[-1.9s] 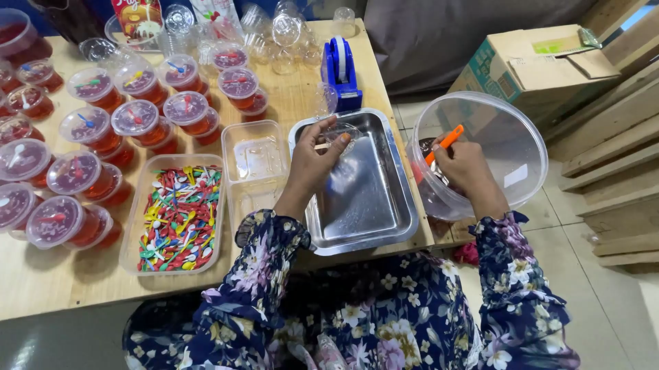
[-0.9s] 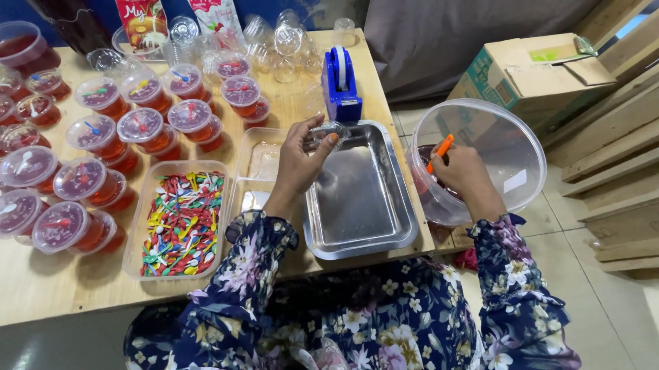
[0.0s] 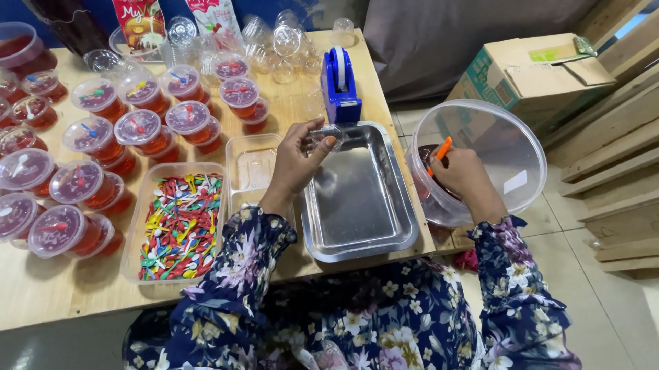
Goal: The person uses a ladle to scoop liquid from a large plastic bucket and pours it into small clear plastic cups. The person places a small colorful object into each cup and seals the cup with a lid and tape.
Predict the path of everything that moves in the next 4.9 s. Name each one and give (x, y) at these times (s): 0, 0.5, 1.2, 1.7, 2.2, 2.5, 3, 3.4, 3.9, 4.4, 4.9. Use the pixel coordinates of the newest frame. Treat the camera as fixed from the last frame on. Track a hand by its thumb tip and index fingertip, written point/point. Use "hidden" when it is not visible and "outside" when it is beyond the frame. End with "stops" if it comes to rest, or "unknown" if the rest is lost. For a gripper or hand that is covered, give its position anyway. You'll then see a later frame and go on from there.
orange plastic ladle: (437, 159) (437, 160) (441, 155) (434, 159) (437, 161) (435, 160) (440, 154) (442, 154) (478, 140) (505, 140) (478, 117)
left hand: (337, 140)/(323, 119) (340, 144)/(324, 119) (344, 151)/(320, 115) (345, 152)/(319, 114) (345, 153)/(320, 114) (345, 152)/(319, 114) (343, 150)/(321, 113) (344, 151)/(321, 112) (340, 147)/(319, 111) (342, 151)/(319, 111) (344, 154)/(323, 113)
right hand: (431, 162)/(437, 166) (437, 160)/(443, 160) (441, 149)/(449, 157) (435, 157)/(442, 164) (441, 156)/(442, 155) (438, 156)/(440, 161) (445, 149)/(447, 148) (445, 146)/(446, 155) (505, 126)/(490, 132) (549, 133)/(531, 137) (516, 105)/(507, 111)

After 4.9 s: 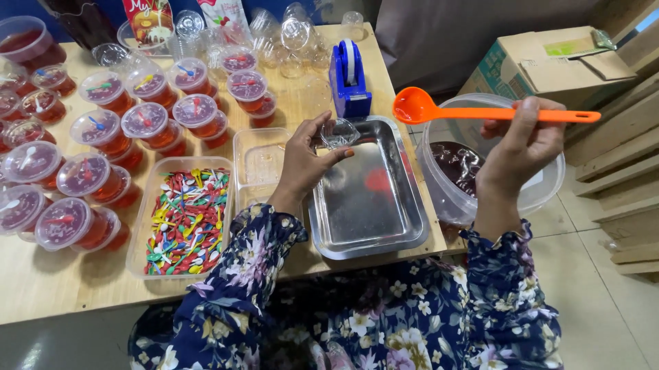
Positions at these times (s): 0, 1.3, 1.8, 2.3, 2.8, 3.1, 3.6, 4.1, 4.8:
orange plastic ladle: (491, 113) (485, 122) (448, 162) (464, 154) (455, 163) (464, 154) (454, 170) (455, 163) (456, 158)
right hand: (532, 101)/(522, 107) (513, 129)/(508, 128) (455, 154)/(455, 154) (473, 148)/(472, 149) (457, 157)/(456, 160) (473, 150)/(466, 152) (450, 172)/(451, 171) (458, 162)/(459, 159) (459, 164)/(460, 155)

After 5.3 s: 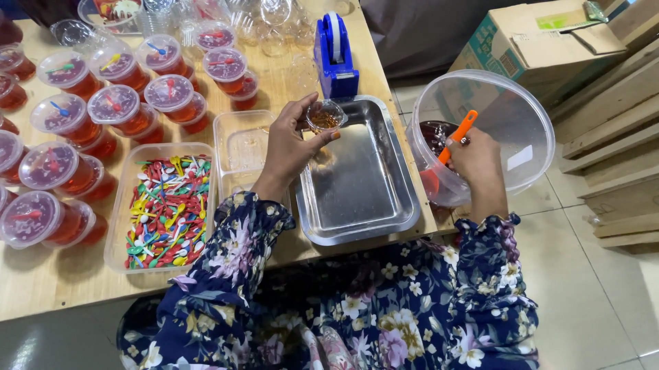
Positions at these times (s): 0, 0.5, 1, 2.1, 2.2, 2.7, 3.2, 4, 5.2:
orange plastic ladle: (449, 150) (443, 141) (431, 129) (430, 127) (431, 126) (444, 139) (435, 122) (437, 131) (449, 111)
right hand: (450, 143)/(451, 142) (444, 136)/(444, 132) (424, 140)/(434, 133) (427, 130)/(431, 128) (430, 125)/(438, 125) (436, 140)/(447, 139) (432, 120)/(437, 121) (434, 126)/(442, 129) (450, 100)/(452, 103)

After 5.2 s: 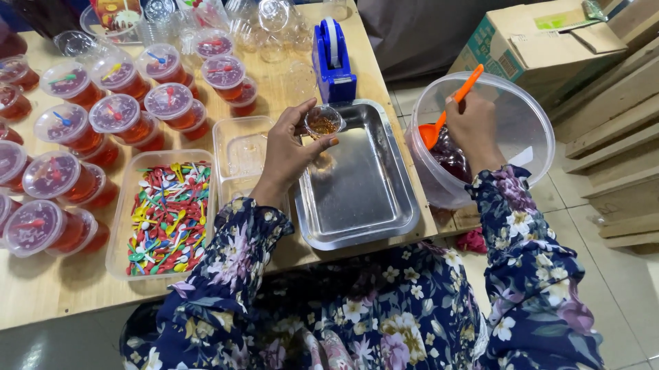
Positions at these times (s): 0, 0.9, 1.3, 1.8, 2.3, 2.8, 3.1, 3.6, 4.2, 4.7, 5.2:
orange plastic ladle: (447, 112) (517, 79) (454, 63) (373, 90) (440, 87) (458, 117) (440, 137) (469, 119) (504, 80) (414, 74) (357, 109)
right hand: (447, 101)/(450, 103) (545, 62)/(536, 67) (467, 44)/(463, 51) (373, 79)/(377, 76) (445, 76)/(444, 78) (460, 99)/(467, 111) (437, 127)/(449, 140) (479, 94)/(482, 109) (545, 52)/(539, 65) (418, 55)/(421, 63) (351, 107)/(357, 104)

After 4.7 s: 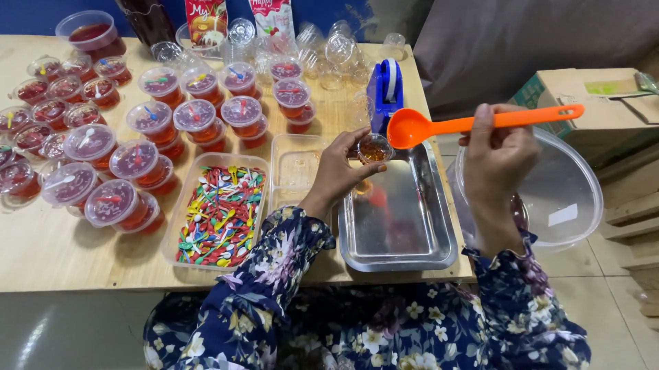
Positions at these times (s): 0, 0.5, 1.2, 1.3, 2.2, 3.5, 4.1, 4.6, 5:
orange plastic ladle: (477, 122) (420, 145) (532, 155) (512, 167) (496, 167) (484, 184) (503, 162) (489, 169) (486, 174)
right hand: (484, 107)/(484, 113) (414, 143)/(420, 142) (543, 138)/(541, 153) (516, 148)/(521, 165) (507, 149)/(506, 161) (483, 166)/(497, 190) (510, 146)/(507, 162) (491, 154)/(496, 179) (491, 156)/(495, 185)

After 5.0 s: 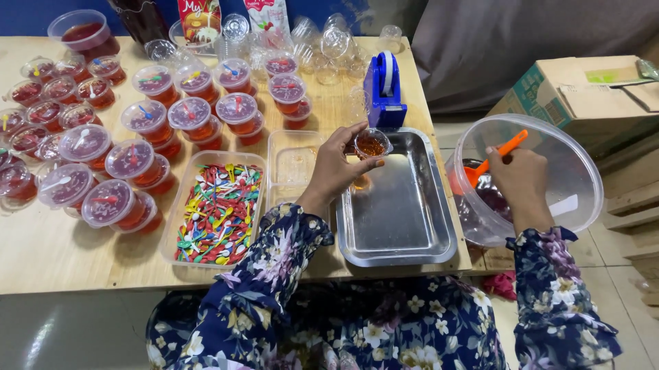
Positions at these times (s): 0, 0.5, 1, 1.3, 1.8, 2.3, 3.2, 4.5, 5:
orange plastic ladle: (485, 165) (501, 156) (534, 147) (563, 142) (531, 109) (427, 133) (518, 156) (501, 160) (495, 160)
right hand: (490, 147)/(495, 176) (511, 136)/(509, 161) (557, 129)/(542, 140) (606, 124)/(588, 134) (556, 86)/(552, 94) (429, 126)/(432, 132) (529, 134)/(532, 151) (507, 142)/(506, 160) (502, 141)/(500, 163)

